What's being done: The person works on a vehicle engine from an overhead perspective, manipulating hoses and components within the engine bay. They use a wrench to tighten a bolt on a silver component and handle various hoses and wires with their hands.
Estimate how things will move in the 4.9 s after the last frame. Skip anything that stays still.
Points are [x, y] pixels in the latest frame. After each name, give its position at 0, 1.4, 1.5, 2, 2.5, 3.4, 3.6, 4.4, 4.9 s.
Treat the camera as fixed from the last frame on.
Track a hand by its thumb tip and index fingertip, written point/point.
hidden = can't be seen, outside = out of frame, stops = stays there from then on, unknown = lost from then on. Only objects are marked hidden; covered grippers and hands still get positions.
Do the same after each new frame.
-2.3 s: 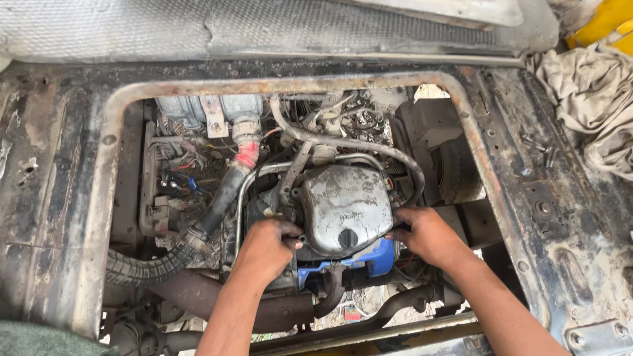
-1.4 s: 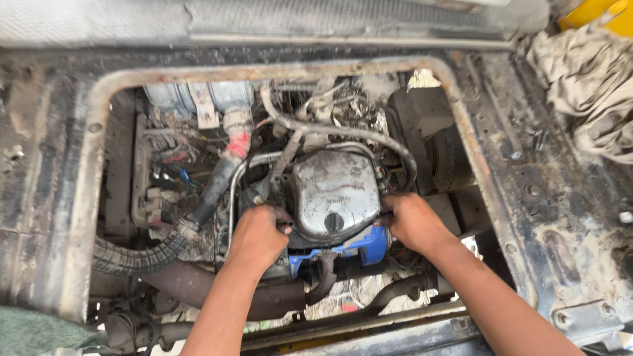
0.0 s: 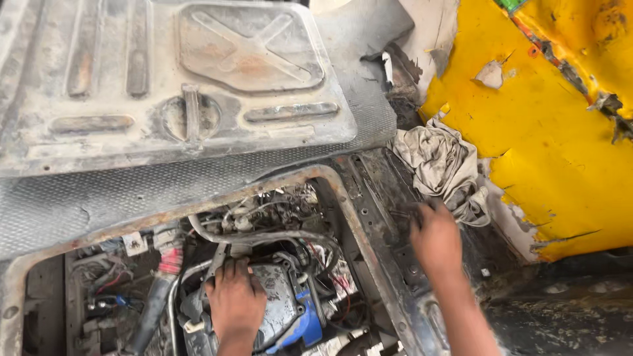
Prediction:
right hand: [412, 221]/[413, 211] [302, 257]/[302, 249] [301, 258]/[300, 250] [297, 264]/[294, 258] [303, 271]/[294, 260] [400, 212]/[400, 202] [340, 288]/[340, 274] [310, 316]/[306, 307] [308, 320]/[309, 310]

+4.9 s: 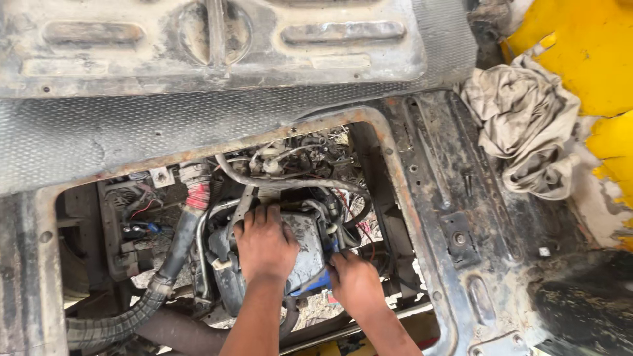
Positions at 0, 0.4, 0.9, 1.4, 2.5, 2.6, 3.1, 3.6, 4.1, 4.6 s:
small dark bolt: [466, 185] [466, 185] hidden hidden [289, 208] [288, 209] [274, 218] [271, 219] hidden hidden
small dark bolt: [471, 184] [471, 184] hidden hidden [240, 235] [243, 236] [248, 246] [229, 246] hidden hidden
left hand: [284, 230]/[274, 213] [285, 227]/[274, 210] [284, 227]/[272, 208] [283, 238]/[264, 200] [239, 237]/[240, 228] [238, 240]/[244, 229] [247, 246]/[253, 239] [235, 243]/[222, 238] [233, 266]/[244, 258] [225, 262]/[231, 249]
right hand: [332, 271]/[334, 261] [453, 196]/[463, 197] [468, 179]/[487, 174] [378, 210]/[383, 201] [311, 206]/[306, 206] [308, 207]/[304, 206] [289, 221]/[286, 216] [272, 227]/[275, 219] [244, 279]/[241, 268] [260, 292]/[245, 283]

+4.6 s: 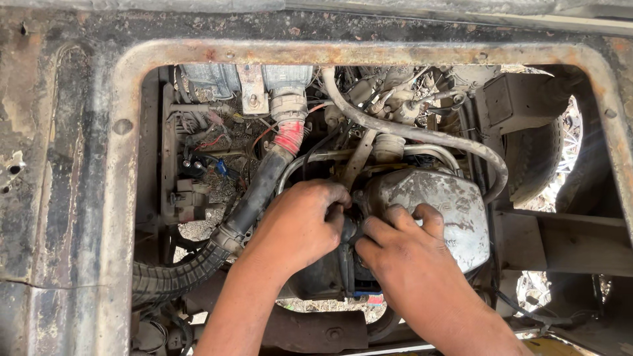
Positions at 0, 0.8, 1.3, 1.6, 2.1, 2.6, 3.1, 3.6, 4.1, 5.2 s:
left hand: [336, 218]/[343, 203] [332, 241]/[339, 225] [367, 262]/[362, 249] [346, 273]/[379, 247] [363, 272]/[361, 252] [367, 271]/[368, 255] [370, 270]/[360, 251] [373, 282]/[361, 248] [369, 276]/[366, 251] [372, 266]/[367, 242]
right hand: [386, 272]/[363, 254] [351, 271]/[359, 221] [470, 158]/[474, 155] [469, 157]/[472, 157] [472, 155]/[475, 161] [476, 155]/[478, 163] [475, 154]/[475, 162] [479, 157]/[478, 163] [476, 156]/[478, 160] [468, 157]/[470, 164]

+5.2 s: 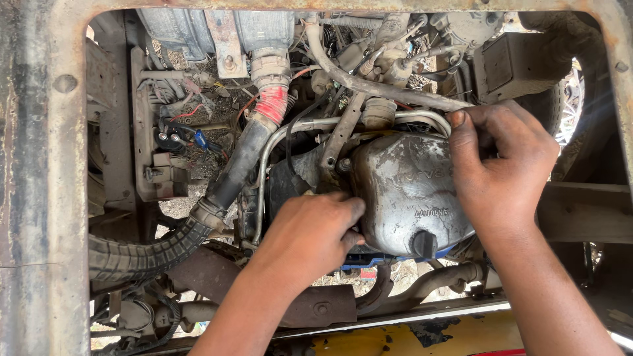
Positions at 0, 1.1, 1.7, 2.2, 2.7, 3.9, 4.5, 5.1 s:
left hand: [357, 243]/[352, 217] [346, 235]/[360, 220] [360, 239]/[348, 215] [349, 235]/[348, 215] [355, 233]/[354, 217] [348, 246]/[338, 220] [341, 246]/[348, 214] [340, 231]/[346, 220]
right hand: [464, 119]/[466, 127] [421, 135]/[423, 122] [427, 137]/[426, 126] [428, 135]/[427, 125] [427, 135]/[426, 125] [465, 119]/[463, 120] [486, 107]/[480, 100] outside

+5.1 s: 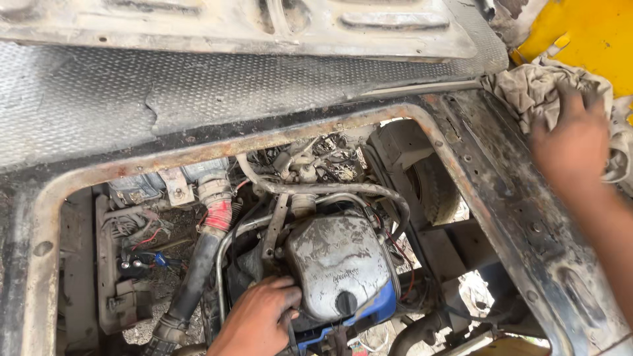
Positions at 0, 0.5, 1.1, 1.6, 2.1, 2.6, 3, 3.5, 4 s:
dirty beige rag: [559, 104] [631, 170] [625, 253] [614, 248] [614, 248] [614, 248] [614, 248] hidden hidden
steel wrench socket: hidden hidden hidden hidden hidden hidden hidden [299, 294] [288, 318]
left hand: [292, 314]/[294, 303] [291, 320]/[290, 301] [282, 307]/[289, 297] [280, 306]/[288, 293] [289, 323]/[296, 295] [294, 319]/[303, 289] [300, 319]/[301, 292] [259, 295]/[266, 290] [265, 306]/[273, 299]
right hand: [540, 119]/[563, 93] [619, 180]/outside [602, 178]/[602, 151] outside [597, 163]/[598, 152] [590, 165]/[594, 150] unknown

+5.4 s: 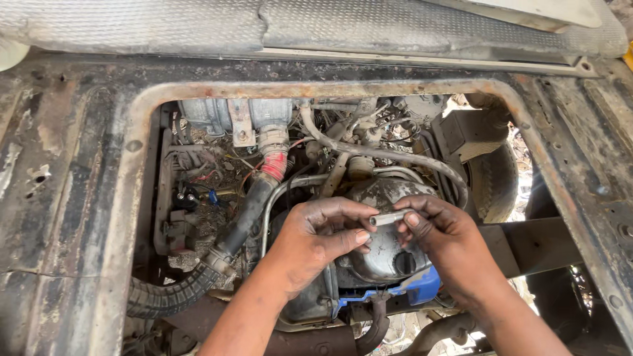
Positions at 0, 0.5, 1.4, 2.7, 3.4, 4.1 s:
steel wrench socket: [389, 218] [379, 221] [338, 246] [353, 260] [347, 258] [344, 264]
left hand: [365, 237]/[373, 214] [375, 238]/[381, 213] [339, 258]/[343, 242] [344, 271]/[345, 258] stops
right hand: [407, 219]/[394, 212] [405, 214]/[389, 221] [438, 185]/[423, 196] [369, 274]/[356, 256] [360, 275]/[354, 256] [358, 273]/[361, 262]

